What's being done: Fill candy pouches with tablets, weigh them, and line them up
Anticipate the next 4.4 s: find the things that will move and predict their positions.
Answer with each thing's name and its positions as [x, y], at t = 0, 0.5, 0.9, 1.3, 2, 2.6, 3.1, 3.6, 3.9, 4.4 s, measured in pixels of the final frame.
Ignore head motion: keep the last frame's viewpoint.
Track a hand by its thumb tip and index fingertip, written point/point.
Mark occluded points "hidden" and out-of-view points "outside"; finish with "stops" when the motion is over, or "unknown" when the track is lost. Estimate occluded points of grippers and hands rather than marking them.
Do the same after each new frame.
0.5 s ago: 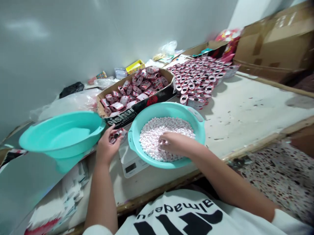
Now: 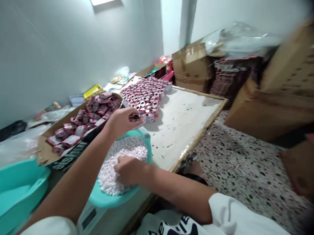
pink candy pouch: [136, 118] [141, 120] [144, 120] stops
pink candy pouch: hidden hidden hidden [90, 131] [79, 142] [88, 159] [92, 161] [93, 158] [97, 160] [97, 162]
handful of pale pink tablets: hidden hidden hidden hidden hidden hidden hidden hidden [112, 152] [98, 154]
right hand: [119, 179]/[121, 174] [118, 180]/[121, 171] [119, 183]/[118, 174] [121, 184]/[121, 172] [119, 176]/[116, 173] [116, 177]/[119, 169] [116, 178]/[109, 154] [120, 168]/[117, 165] [113, 161]/[110, 161] [97, 161]/[93, 160]

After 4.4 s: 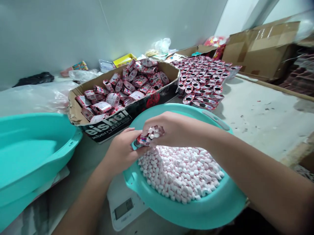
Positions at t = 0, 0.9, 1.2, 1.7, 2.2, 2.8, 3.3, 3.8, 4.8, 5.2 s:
handful of pale pink tablets: [155, 132] [157, 138] [156, 136] hidden hidden hidden hidden hidden hidden hidden
right hand: [153, 142]/[147, 139] [154, 147]/[161, 145] [162, 153]/[163, 147] [159, 131]/[158, 132] [142, 144]/[143, 138] [172, 140]/[162, 125] [167, 161]/[164, 150] [167, 157]/[163, 159] [159, 133]/[153, 132] [162, 135]/[160, 140]

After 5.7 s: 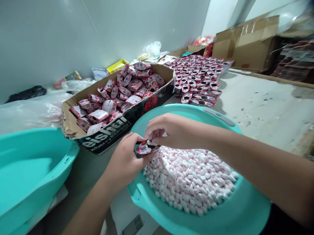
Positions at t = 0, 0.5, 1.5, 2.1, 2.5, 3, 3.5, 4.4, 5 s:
pink candy pouch: [147, 148] [149, 145] [150, 146] [150, 145] [149, 145] [148, 142] stops
left hand: [150, 151]/[146, 146] [149, 153]/[144, 149] [150, 153]/[145, 147] [151, 153]/[145, 147] [151, 153]/[145, 146] [149, 149]/[145, 141] [149, 149]/[143, 140] [150, 149]/[143, 139] [149, 150]/[145, 141]
right hand: [155, 139]/[150, 143] [151, 153]/[140, 143] [171, 148]/[167, 141] [170, 126]/[171, 125] [169, 125]/[175, 129] [177, 206]/[178, 212] [177, 150]/[180, 154] [211, 181]/[228, 208] [225, 159]/[233, 179]

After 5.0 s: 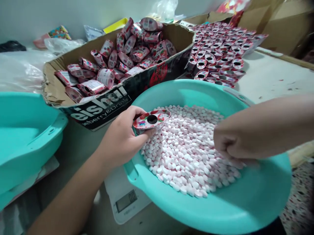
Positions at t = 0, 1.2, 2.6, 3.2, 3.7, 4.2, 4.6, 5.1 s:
pink candy pouch: [152, 121] [146, 120] [147, 133] [147, 138] [150, 136] [151, 134] [149, 136] [146, 139]
left hand: [151, 130]/[147, 119] [147, 130]/[143, 121] [154, 140]/[146, 129] [156, 141]/[146, 135] [156, 143]/[146, 139] [154, 142]/[147, 136] [155, 143]/[147, 137] [153, 144]/[146, 144]
right hand: [240, 147]/[248, 168] [168, 153]/[160, 124] [153, 135]/[150, 123] [147, 137]/[146, 131] [149, 128]/[144, 121] [170, 124]/[166, 127] [163, 129]/[161, 134] [147, 139]/[150, 139]

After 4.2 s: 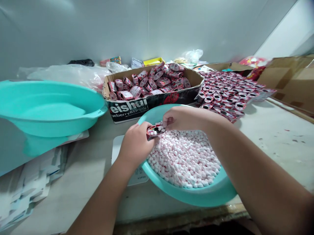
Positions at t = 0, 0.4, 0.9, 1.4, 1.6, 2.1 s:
right hand: [170, 129]/[167, 131] [164, 129]/[162, 132] [153, 130]/[155, 132] [156, 132]/[156, 133] [158, 129]/[157, 130] [162, 126]/[162, 129]

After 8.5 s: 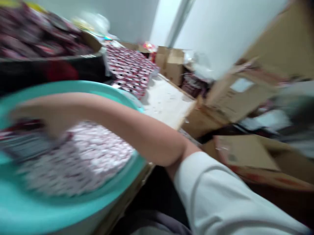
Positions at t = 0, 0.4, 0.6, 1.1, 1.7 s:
pink candy pouch: hidden [0, 132] outside hidden outside

